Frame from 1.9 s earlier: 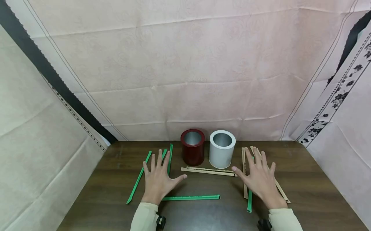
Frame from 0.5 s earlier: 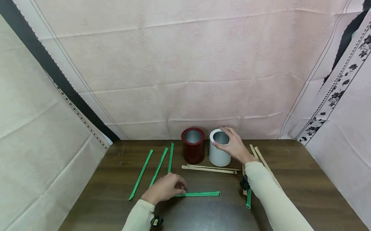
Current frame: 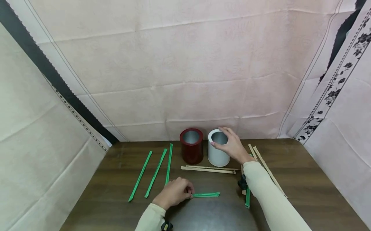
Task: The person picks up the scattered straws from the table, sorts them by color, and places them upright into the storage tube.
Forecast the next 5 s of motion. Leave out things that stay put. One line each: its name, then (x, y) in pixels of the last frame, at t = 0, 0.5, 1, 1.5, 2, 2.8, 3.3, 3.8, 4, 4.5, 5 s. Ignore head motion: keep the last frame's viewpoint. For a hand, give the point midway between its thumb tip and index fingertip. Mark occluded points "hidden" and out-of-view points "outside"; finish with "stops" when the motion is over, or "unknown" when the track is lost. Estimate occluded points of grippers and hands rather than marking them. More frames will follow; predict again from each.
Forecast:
green wrapped straw: (194, 196) (194, 191) (201, 159) (205, 125) (210, 126) (214, 135) stops
green wrapped straw: (169, 166) (169, 166) (169, 166) (169, 166) (169, 166) (169, 166) (169, 166) (171, 166) (171, 161) (177, 131) (202, 110)
left hand: (192, 196) (192, 191) (201, 160) (203, 123) (209, 124) (197, 132) (169, 159) (171, 162) (170, 159) (176, 129) (202, 112)

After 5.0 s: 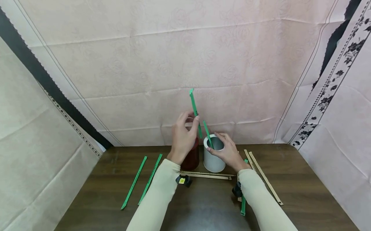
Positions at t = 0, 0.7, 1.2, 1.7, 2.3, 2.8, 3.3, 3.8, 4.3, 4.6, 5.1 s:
green wrapped straw: (197, 114) (218, 139) (224, 145) stops
green wrapped straw: (150, 180) (150, 180) (150, 180) (150, 180) (154, 174) (153, 163) (188, 125) (208, 137) (206, 142) stops
left hand: (197, 116) (217, 141) (199, 137) (159, 154) (155, 169) (156, 153) (187, 118) (207, 134) (197, 139) (170, 136) (138, 167)

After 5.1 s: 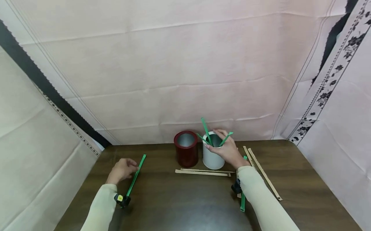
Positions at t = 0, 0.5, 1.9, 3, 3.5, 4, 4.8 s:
green wrapped straw: (134, 180) (134, 179) (208, 125) (217, 134) stops
dark red storage tube: (186, 149) (186, 149) (186, 149) (186, 149) (186, 149) (186, 152) (173, 157)
left hand: (136, 167) (136, 170) (208, 121) (211, 122) (189, 123) (191, 138) (178, 142)

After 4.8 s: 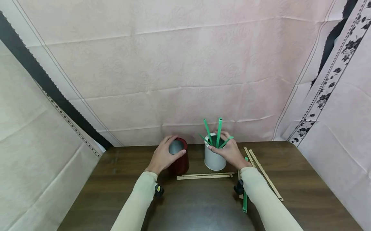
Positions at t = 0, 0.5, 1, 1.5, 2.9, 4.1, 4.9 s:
tan paper-wrapped straw: (266, 175) (266, 175) (266, 175) (265, 170) (176, 136) (169, 152) (169, 152)
right hand: (210, 140) (233, 142) (264, 165) (263, 165) (173, 132) (199, 171) (202, 175)

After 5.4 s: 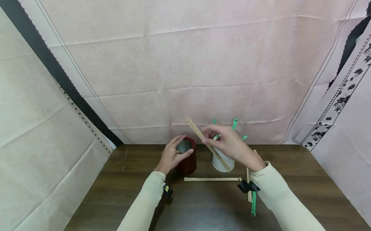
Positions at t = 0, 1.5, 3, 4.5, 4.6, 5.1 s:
tan paper-wrapped straw: (209, 145) (189, 144) stops
tan paper-wrapped straw: (212, 179) (212, 179) (213, 160) (177, 148) stops
right hand: (199, 140) (201, 155) (208, 159) (174, 139) (175, 136) (227, 125)

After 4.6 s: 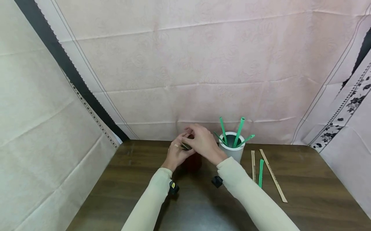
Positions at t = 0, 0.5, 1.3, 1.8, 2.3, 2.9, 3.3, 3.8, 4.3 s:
tan paper-wrapped straw: (273, 175) (273, 175) (273, 175) (276, 171) (270, 131) (201, 123) (189, 134) stops
right hand: (182, 134) (234, 123) (272, 167) (274, 168) (267, 134) (199, 122) (187, 134) (197, 131) (253, 147)

